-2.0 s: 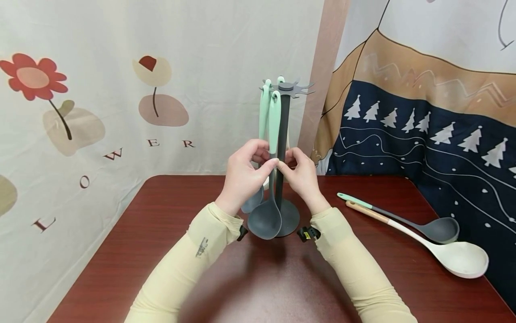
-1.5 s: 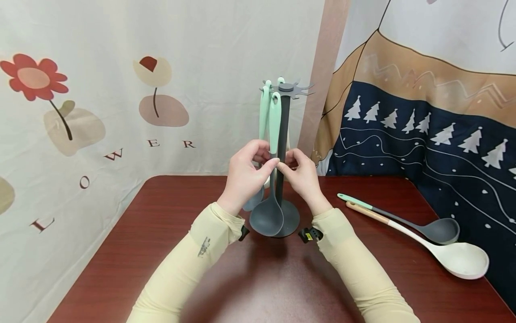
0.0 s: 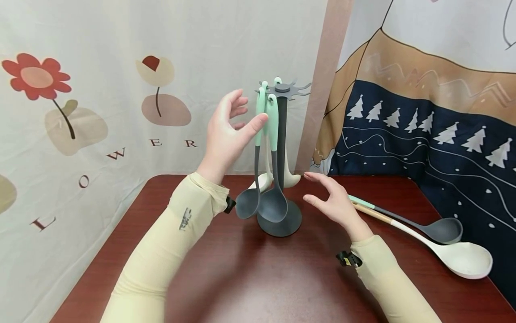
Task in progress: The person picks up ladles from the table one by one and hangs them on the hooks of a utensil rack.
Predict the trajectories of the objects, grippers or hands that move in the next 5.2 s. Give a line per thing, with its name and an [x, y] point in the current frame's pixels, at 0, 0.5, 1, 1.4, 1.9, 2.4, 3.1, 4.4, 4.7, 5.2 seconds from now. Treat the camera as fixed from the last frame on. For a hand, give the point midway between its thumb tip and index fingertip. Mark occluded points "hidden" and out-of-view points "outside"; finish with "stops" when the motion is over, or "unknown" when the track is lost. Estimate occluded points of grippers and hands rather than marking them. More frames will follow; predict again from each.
white ladle with wooden handle: [422, 240] [422, 240] [422, 240] [422, 240] [422, 240] [422, 240] [423, 238] [421, 238] [419, 236] [407, 230]
left hand: [247, 102] [254, 88] [261, 88] [260, 92] stops
right hand: [298, 186] [315, 195] [328, 197] [340, 195] [351, 199] [361, 204] [371, 216] [375, 219] [373, 217] [363, 210]

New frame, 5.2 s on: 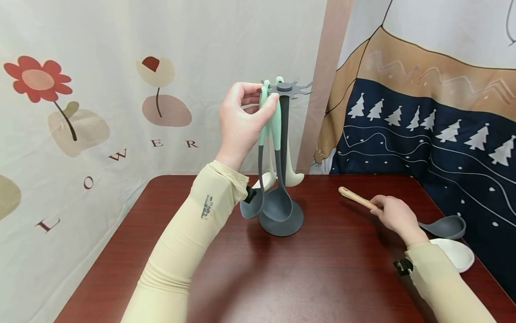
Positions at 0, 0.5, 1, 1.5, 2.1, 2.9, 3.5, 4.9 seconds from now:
white ladle with wooden handle: [410, 230] [391, 218] [372, 204] [360, 190] [351, 174] [340, 154] [336, 141] [314, 145]
right hand: [365, 210] [353, 199] [346, 187] [341, 171] [338, 154] [331, 133] [328, 122] [304, 127]

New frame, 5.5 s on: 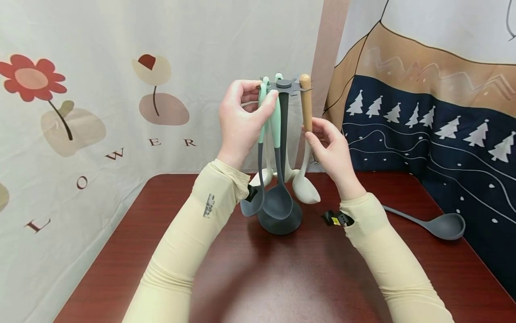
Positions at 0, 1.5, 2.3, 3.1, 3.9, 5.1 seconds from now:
right hand: [300, 127] [308, 162] [316, 177] [329, 187] [351, 195] [368, 201]

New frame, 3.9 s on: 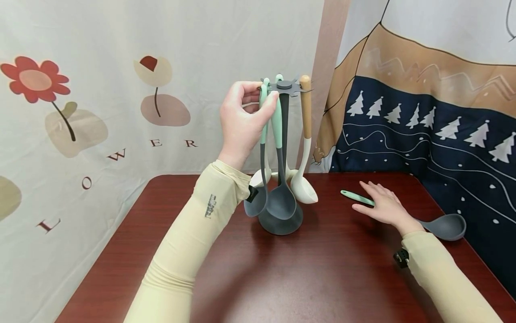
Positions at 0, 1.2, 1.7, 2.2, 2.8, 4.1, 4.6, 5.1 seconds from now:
gray ladle with mint handle: [406, 215] [406, 215] [405, 215] [405, 215] [405, 214] [383, 197] [371, 192] [364, 185]
right hand: [351, 195] [368, 202] [373, 207] [380, 210] [383, 212] [366, 188] [360, 184] [356, 180]

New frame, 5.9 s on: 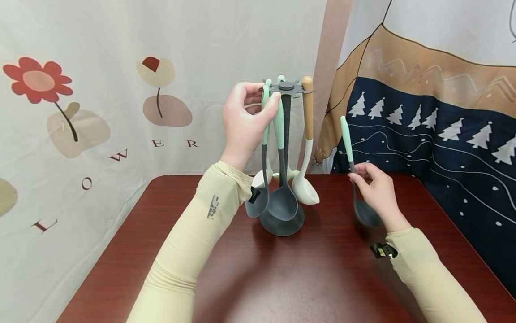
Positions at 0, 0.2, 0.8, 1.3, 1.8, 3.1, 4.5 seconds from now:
gray ladle with mint handle: [354, 176] [351, 171] [344, 161] [338, 155] [329, 156] [319, 162] [305, 163]
right hand: [346, 172] [343, 168] [336, 160] [330, 156] [320, 157] [311, 161] [309, 164]

